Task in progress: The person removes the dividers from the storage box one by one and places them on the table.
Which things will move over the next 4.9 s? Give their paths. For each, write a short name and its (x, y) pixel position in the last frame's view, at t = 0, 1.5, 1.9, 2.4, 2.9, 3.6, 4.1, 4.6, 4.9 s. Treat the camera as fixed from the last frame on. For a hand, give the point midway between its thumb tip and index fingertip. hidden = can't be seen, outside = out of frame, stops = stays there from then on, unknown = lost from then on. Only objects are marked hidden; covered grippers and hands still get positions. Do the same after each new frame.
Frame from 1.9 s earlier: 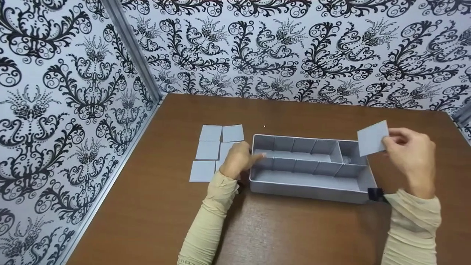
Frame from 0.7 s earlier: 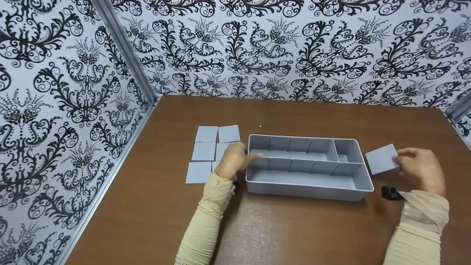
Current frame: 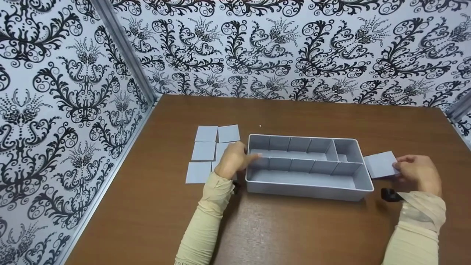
right hand: (398, 165) (404, 159) (407, 147) (375, 138) (349, 141) (340, 146) (339, 145) stops

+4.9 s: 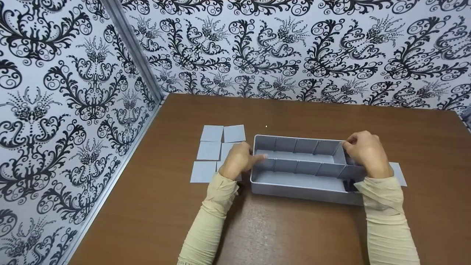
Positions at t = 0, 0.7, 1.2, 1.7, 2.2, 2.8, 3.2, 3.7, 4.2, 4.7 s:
small gray square divider: (339, 153) (339, 154) (340, 152) (341, 152) (343, 151) (345, 149) (346, 148) (348, 146) (348, 142) (354, 143)
right hand: (345, 145) (344, 155) (345, 152) (344, 150) (346, 146) (351, 142) (352, 141) (354, 137) (358, 134) (367, 134)

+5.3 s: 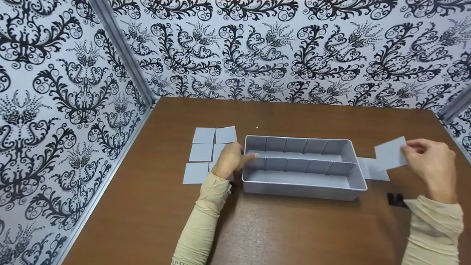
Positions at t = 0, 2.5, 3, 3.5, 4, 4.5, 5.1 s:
small gray square divider: (391, 153) (400, 175) stops

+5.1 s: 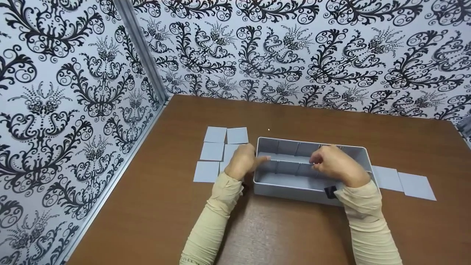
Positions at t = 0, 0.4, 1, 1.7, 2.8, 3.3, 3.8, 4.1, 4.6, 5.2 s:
long gray ribbed divider: (311, 169) (310, 169) (310, 169) (312, 166) (314, 161) (315, 158) (318, 158) (331, 157) (384, 167) (445, 192)
left hand: (265, 162) (264, 166) (257, 167) stops
right hand: (313, 168) (314, 168) (315, 166) (316, 163) (317, 156) (318, 153) (323, 153) (338, 152) (393, 162) (469, 191)

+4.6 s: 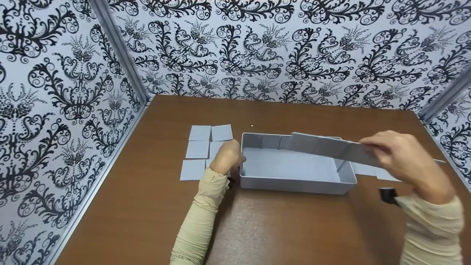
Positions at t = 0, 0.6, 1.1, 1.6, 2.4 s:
long gray ribbed divider: (358, 153) (410, 172) (392, 199) (350, 213) (345, 215)
right hand: (365, 147) (429, 169) (404, 193) (360, 205) (346, 204)

